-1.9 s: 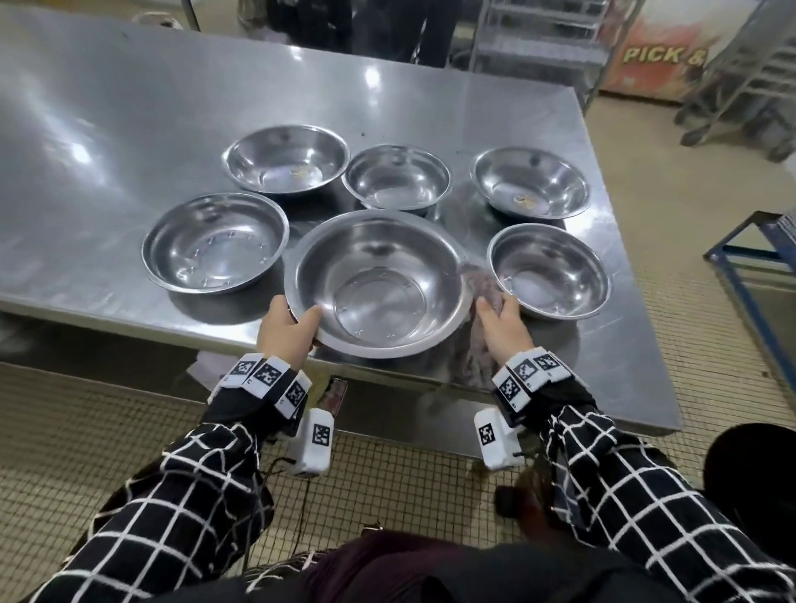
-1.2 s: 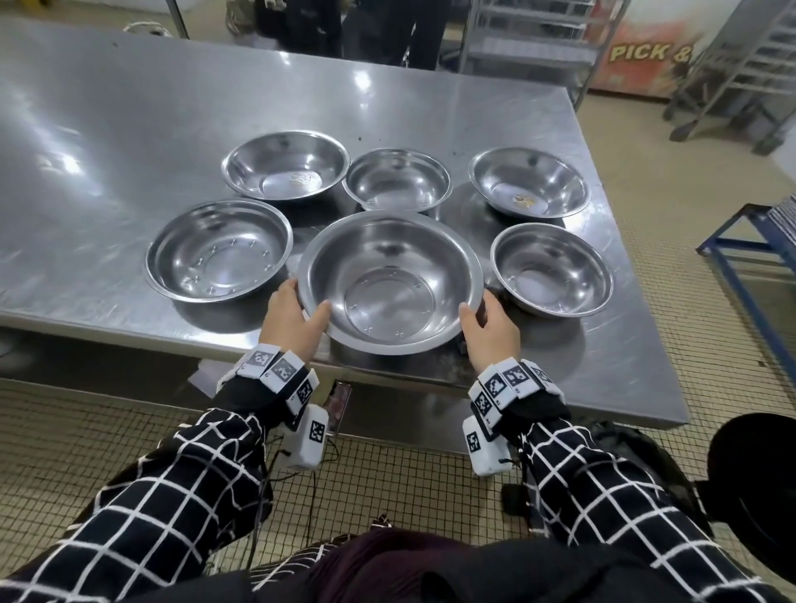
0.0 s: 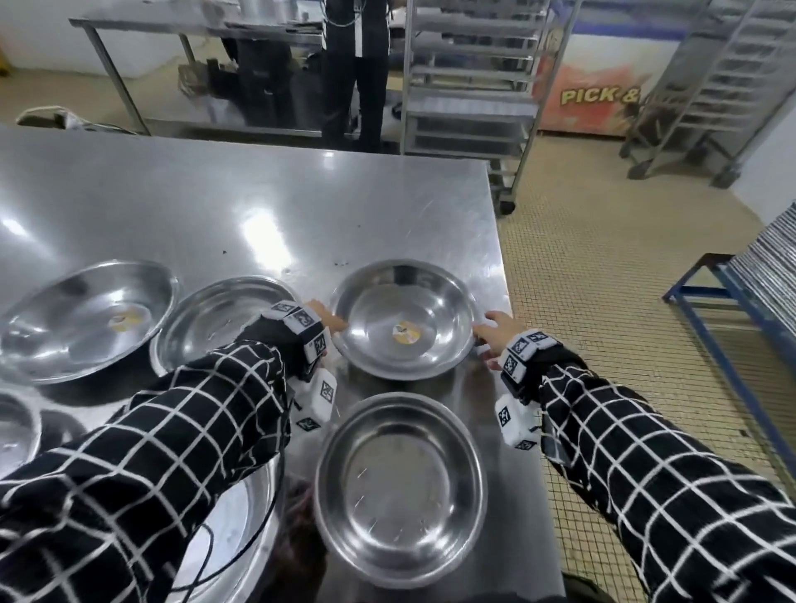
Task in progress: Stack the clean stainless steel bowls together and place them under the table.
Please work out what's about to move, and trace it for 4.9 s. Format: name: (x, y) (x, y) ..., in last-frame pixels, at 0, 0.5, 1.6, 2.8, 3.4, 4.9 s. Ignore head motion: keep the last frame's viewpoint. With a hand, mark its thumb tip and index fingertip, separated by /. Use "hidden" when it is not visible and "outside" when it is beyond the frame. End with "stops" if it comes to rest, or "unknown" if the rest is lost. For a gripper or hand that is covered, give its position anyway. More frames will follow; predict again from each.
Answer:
steel bowl with sticker: (404, 320) (383, 297) (183, 504) (219, 494) (219, 494) hidden
steel bowl with sticker: (85, 321) (85, 321) (85, 321) (93, 317) (32, 294) (151, 534)
left hand: (346, 327)/(329, 331) (310, 315)/(304, 318) (5, 564)/outside (14, 355)/(10, 359) outside (136, 352)/(127, 344)
right hand: (469, 327)/(480, 317) (460, 299)/(461, 295) (224, 547)/(240, 521) (165, 302)/(171, 288) (147, 290)/(157, 248) (290, 333)/(302, 331)

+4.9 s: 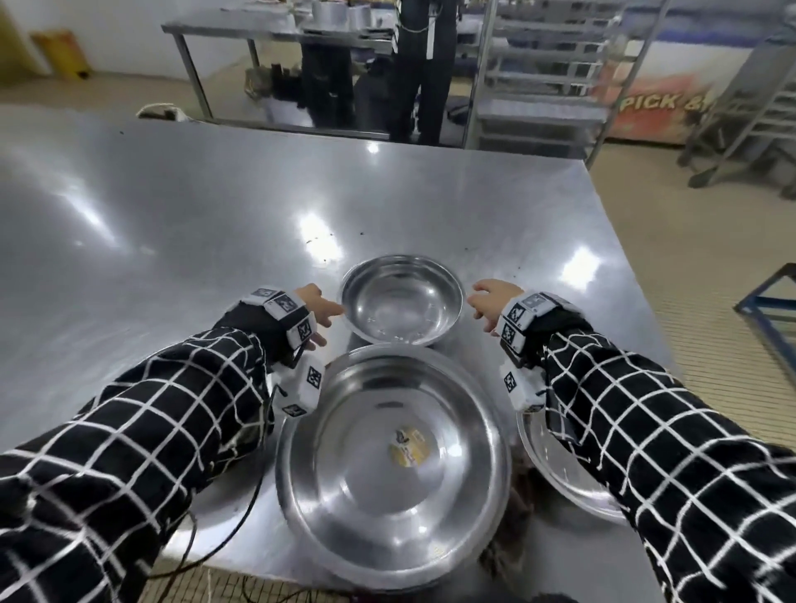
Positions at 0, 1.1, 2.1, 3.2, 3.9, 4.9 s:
medium steel bowl: (402, 300) (393, 323) (362, 459) (364, 474) hidden hidden
medium steel bowl: (170, 416) (170, 416) (170, 416) (228, 365) (379, 471) (398, 480)
left hand: (344, 309)/(324, 304) (317, 330)/(310, 316) (184, 444)/(180, 420) (147, 392)/(143, 401) (296, 468)/(279, 468) (567, 526)/(548, 524)
right hand: (475, 300)/(475, 301) (477, 332)/(475, 307) (357, 399)/(360, 370) (325, 357)/(332, 353) (478, 491)/(486, 499) (708, 533)/(690, 525)

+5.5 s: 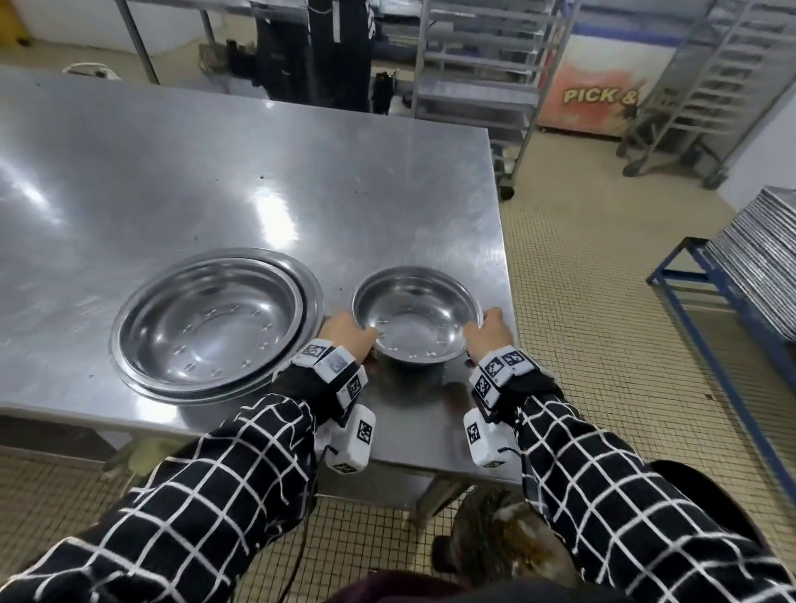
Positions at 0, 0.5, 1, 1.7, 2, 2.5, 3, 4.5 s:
large steel bowl: (218, 327) (218, 327) (218, 327) (215, 346) (174, 417) outside (313, 586) (347, 467)
medium steel bowl: (211, 324) (211, 324) (211, 324) (207, 339) (164, 413) outside (311, 582) (348, 462)
small steel bowl: (417, 315) (246, 263) (200, 321) (209, 337) (167, 409) outside (312, 580) (349, 460)
left hand: (374, 324)/(366, 332) (169, 265)/(159, 293) (137, 332)/(108, 345) (136, 346)/(106, 351) (71, 447)/(33, 449) outside (262, 589)/(233, 600) (322, 494)/(311, 456)
right hand: (471, 322)/(478, 319) (326, 270)/(333, 281) (263, 329)/(291, 326) (272, 352)/(320, 332) (243, 421)/(295, 384) outside/(318, 580) (363, 588)/(392, 570) (362, 487)/(382, 466)

